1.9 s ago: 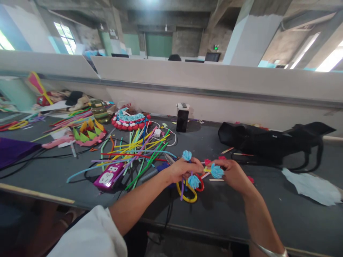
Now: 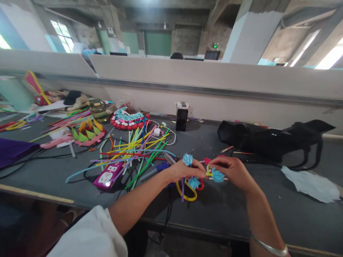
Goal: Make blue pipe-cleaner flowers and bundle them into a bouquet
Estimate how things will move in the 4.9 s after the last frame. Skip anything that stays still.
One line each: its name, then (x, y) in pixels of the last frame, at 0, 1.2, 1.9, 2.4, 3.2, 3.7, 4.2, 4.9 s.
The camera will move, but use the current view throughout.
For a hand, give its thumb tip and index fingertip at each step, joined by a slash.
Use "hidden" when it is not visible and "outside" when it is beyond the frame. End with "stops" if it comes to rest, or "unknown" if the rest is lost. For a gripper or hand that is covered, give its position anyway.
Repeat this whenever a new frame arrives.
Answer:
blue pipe-cleaner flower bouquet: (199, 173) (192, 163) (196, 170) (193, 164) (193, 165) (194, 168) (198, 171) (198, 163)
left hand: (207, 176)/(206, 176) (198, 160)/(197, 161) (202, 171)/(202, 172) (199, 162)/(199, 164) (198, 163)/(197, 163) (201, 168)/(200, 170) (207, 174)/(207, 173) (204, 161)/(202, 166)
right hand: (211, 166)/(208, 167) (208, 170)/(204, 171) (210, 167)/(208, 169) (209, 168)/(206, 169) (207, 172)/(204, 174) (209, 169)/(206, 170) (211, 165)/(208, 165) (208, 162)/(204, 159)

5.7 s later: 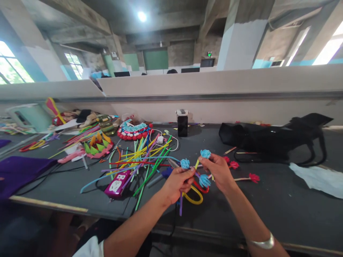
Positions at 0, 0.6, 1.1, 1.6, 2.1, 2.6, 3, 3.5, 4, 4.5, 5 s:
blue pipe-cleaner flower bouquet: (195, 171) (192, 173) (190, 175) (185, 183) (187, 181) (180, 187) (174, 193) (176, 191) (183, 175) (186, 180) (182, 187)
left hand: (196, 169)/(192, 177) (192, 174)/(189, 182) (186, 176)/(187, 167) (183, 176)/(183, 179) (183, 177)/(187, 177) (180, 174)/(181, 181) (182, 179)/(183, 182) (184, 178)/(184, 187) (162, 164)/(159, 153) (180, 177)/(185, 174) (182, 177)/(183, 180)
right hand: (200, 158)/(203, 163) (197, 159)/(203, 165) (188, 167)/(191, 172) (186, 175)/(188, 179) (187, 175)/(190, 182) (187, 181)/(185, 182) (190, 180)/(188, 183) (188, 181)/(186, 174) (194, 166)/(196, 172) (181, 178)/(184, 176) (183, 179)/(184, 175)

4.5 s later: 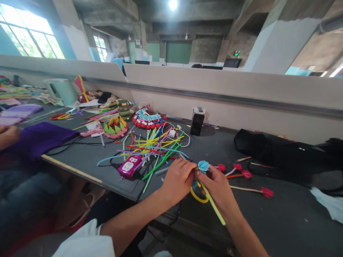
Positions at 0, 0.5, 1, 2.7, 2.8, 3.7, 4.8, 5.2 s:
blue pipe-cleaner flower bouquet: (199, 175) (194, 181) (192, 186) outside outside outside hidden hidden
left hand: (193, 171)/(198, 170) (196, 171)/(196, 175) (198, 177)/(196, 183) unknown
right hand: (195, 172)/(196, 171) (197, 174)/(197, 170) (200, 178)/(198, 174) unknown

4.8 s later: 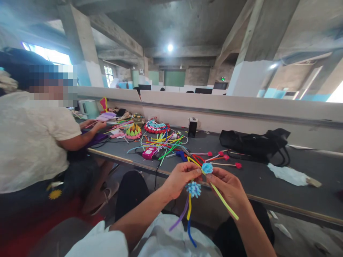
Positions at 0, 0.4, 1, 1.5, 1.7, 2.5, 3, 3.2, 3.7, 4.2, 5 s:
blue pipe-cleaner flower bouquet: (197, 183) (196, 185) (192, 190) (197, 197) (199, 199) (196, 187) (198, 188) (200, 190) (198, 187) (199, 188) (199, 192)
left hand: (204, 172)/(202, 174) (204, 172)/(201, 173) (206, 182)/(201, 182) (213, 194)/(208, 193) (214, 199)/(211, 197) (204, 178)/(203, 180) (211, 178)/(205, 180) (215, 182)/(207, 183) (212, 180)/(210, 182) (215, 184)/(210, 172) (205, 173)/(202, 169)
right hand: (207, 176)/(204, 171) (204, 174)/(203, 172) (208, 181)/(206, 174) (214, 183)/(212, 183) (215, 182)/(214, 185) (212, 180)/(212, 183) (219, 184)/(216, 188) (219, 184)/(218, 189) (216, 181)/(214, 183) (216, 178)/(215, 180) (209, 173)/(207, 175)

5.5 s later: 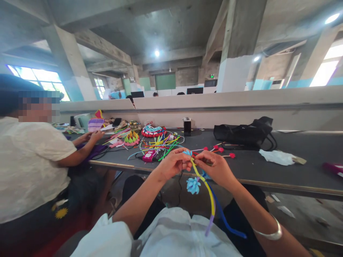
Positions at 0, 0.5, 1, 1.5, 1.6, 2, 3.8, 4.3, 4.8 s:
blue pipe-cleaner flower bouquet: (199, 177) (193, 164) (198, 166) (205, 167) (208, 165) (209, 171) (179, 143) (178, 147) (181, 149)
scissors with red and yellow handles: (193, 155) (193, 155) (193, 155) (193, 155) (193, 155) (193, 155) (187, 139) (186, 139) (183, 144)
left hand: (191, 159)/(190, 155) (183, 153)/(181, 153) (189, 161)/(185, 155) (190, 162)/(187, 157) (187, 162)/(185, 157) (179, 212)/(171, 215) (170, 139)/(171, 140) (172, 141)/(174, 143) (177, 144)/(178, 145)
right hand: (196, 161)/(194, 163) (228, 157)/(225, 153) (205, 169)/(201, 172) (210, 168)/(208, 169) (213, 167)/(211, 168) (211, 170)/(211, 175) (199, 158)/(199, 156) (196, 160)/(198, 153) (192, 165)/(192, 160)

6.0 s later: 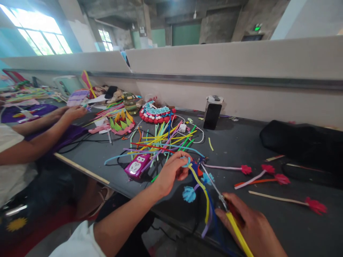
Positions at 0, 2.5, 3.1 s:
blue pipe-cleaner flower bouquet: (199, 183) (203, 192) (203, 196)
left hand: (188, 160)/(190, 162) (199, 181)/(194, 173) (197, 184)/(195, 177)

